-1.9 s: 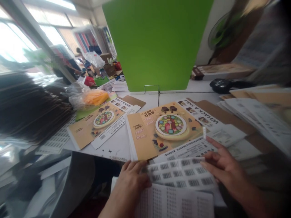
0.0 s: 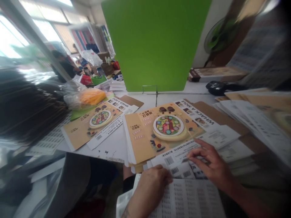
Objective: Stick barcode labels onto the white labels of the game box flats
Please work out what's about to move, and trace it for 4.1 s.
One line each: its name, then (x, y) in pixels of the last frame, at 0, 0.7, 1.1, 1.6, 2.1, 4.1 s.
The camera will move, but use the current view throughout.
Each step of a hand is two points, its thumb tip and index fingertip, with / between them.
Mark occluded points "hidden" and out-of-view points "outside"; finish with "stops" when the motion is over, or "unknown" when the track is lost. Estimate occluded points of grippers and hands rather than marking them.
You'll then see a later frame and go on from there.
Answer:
barcode sticker sheet: (180, 173) (132, 198) (132, 198) (132, 198) (132, 199) (138, 193)
white text label sheet: (186, 199) (147, 194) (147, 194) (147, 192) (149, 185) (155, 192)
whack-a-mole game box flat: (271, 112) (271, 112) (271, 112) (271, 112) (271, 112) (188, 118)
small white text sticker: (193, 138) (164, 132) (163, 132) (162, 134) (159, 136) hidden
left hand: (169, 180)/(169, 186) (185, 199)/(181, 201) (184, 198)/(181, 199) (184, 196)/(181, 197) (189, 194)/(184, 192) (201, 202)/(190, 210)
right hand: (192, 156)/(193, 139) (171, 154)/(165, 133) (171, 155)/(164, 134) (171, 154)/(163, 134) (171, 157)/(163, 136) (235, 156)/(226, 142)

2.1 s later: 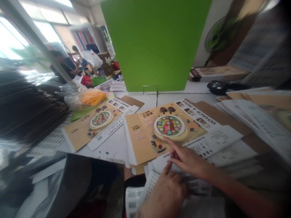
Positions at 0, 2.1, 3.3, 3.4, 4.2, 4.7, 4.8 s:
barcode sticker sheet: (134, 201) (139, 196) (137, 201) stops
white text label sheet: (151, 187) (157, 194) (155, 194) (155, 194) (155, 193) (155, 192) (156, 191)
whack-a-mole game box flat: (272, 112) (189, 118) (167, 135) stops
small white text sticker: (160, 137) hidden (181, 161) (181, 161) stops
left hand: (191, 196)/(186, 194) (204, 205)/(192, 213) (196, 202)/(190, 207) (196, 202)/(191, 206) (194, 201)/(191, 205) stops
right hand: (173, 158)/(164, 137) (238, 158)/(230, 143) (184, 157)/(188, 163) stops

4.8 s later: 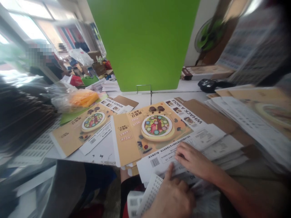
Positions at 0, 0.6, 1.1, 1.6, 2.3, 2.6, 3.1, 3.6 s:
barcode sticker sheet: (134, 203) (133, 205) (132, 204) (129, 200) (176, 176) (124, 201) (126, 200) (125, 198)
white text label sheet: (152, 191) (152, 188) (151, 188) (188, 200) (182, 201) (185, 204) (138, 201) (137, 200)
left hand: (191, 195)/(187, 199) (187, 190)/(185, 194) (187, 190)/(183, 195) (176, 184)/(173, 188) (170, 184)/(169, 188) (173, 190)/(170, 191) (177, 196)/(172, 199) (174, 195)/(171, 198)
right hand: (178, 155)/(180, 160) (178, 155)/(179, 161) (176, 156)/(178, 152) (183, 166)/(176, 162) (181, 167)/(178, 170) (177, 153)/(178, 158) (158, 156)/(161, 160) (158, 156)/(160, 160)

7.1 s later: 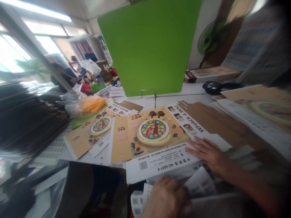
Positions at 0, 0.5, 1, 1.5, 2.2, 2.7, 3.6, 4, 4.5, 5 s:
barcode sticker sheet: (137, 203) (137, 202) (135, 203) (133, 208) (128, 211) (127, 206) (127, 203) (127, 203) (132, 200) (133, 200)
white text label sheet: (147, 195) (197, 197) (189, 201) (192, 203) (184, 210) (184, 209) (183, 207) (183, 207) (185, 207) (183, 204)
left hand: (191, 204)/(185, 202) (183, 189)/(181, 189) (174, 185)/(175, 188) (176, 191)/(175, 192) (174, 196)/(169, 198) (171, 194)/(167, 196) (171, 199)/(168, 194) (170, 200)/(166, 197) (175, 195)/(174, 195) (173, 186)/(173, 188)
right hand: (208, 158)/(185, 149) (192, 166)/(185, 164) (187, 164)/(178, 164) (186, 164)/(186, 169) (149, 159)/(150, 162) (149, 160)/(151, 162) (148, 163)/(148, 153) (149, 156)/(147, 150) (178, 171)/(174, 174) (182, 181)/(178, 183)

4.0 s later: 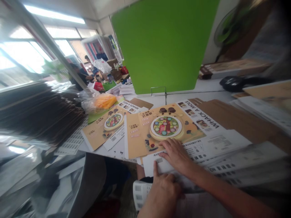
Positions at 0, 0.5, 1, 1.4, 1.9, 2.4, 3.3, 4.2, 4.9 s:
barcode sticker sheet: (140, 194) (146, 192) (148, 192) (145, 194) (146, 196) (145, 197) (153, 192) stops
white text label sheet: (198, 205) (201, 205) (200, 202) (203, 197) (203, 196) (207, 199) (216, 209) (211, 208) (210, 208)
left hand: (184, 197)/(180, 194) (190, 193)/(189, 193) (188, 183)/(189, 185) (183, 178)/(182, 188) (184, 178)/(181, 189) (185, 183)/(183, 190) (198, 194)/(194, 202) (194, 190)/(191, 196) (194, 189)/(189, 195)
right hand: (161, 152)/(160, 146) (194, 169)/(189, 172) (198, 180)/(194, 181) (205, 172)/(198, 173) (206, 174)/(198, 168) (211, 172)/(208, 174) (185, 157)/(186, 162) (185, 156)/(186, 163) (182, 158)/(185, 155)

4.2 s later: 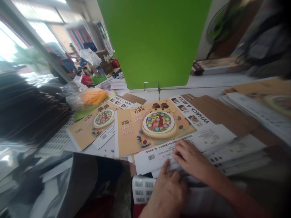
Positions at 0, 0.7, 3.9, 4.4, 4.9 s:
white text label sheet: (200, 201) (199, 200) hidden hidden (203, 177)
whack-a-mole game box flat: (274, 104) (274, 104) (166, 128) stops
right hand: (177, 153)/(178, 159) (174, 154)/(177, 151) (192, 163)/(189, 162) (182, 156)/(188, 158) (194, 151)/(190, 154)

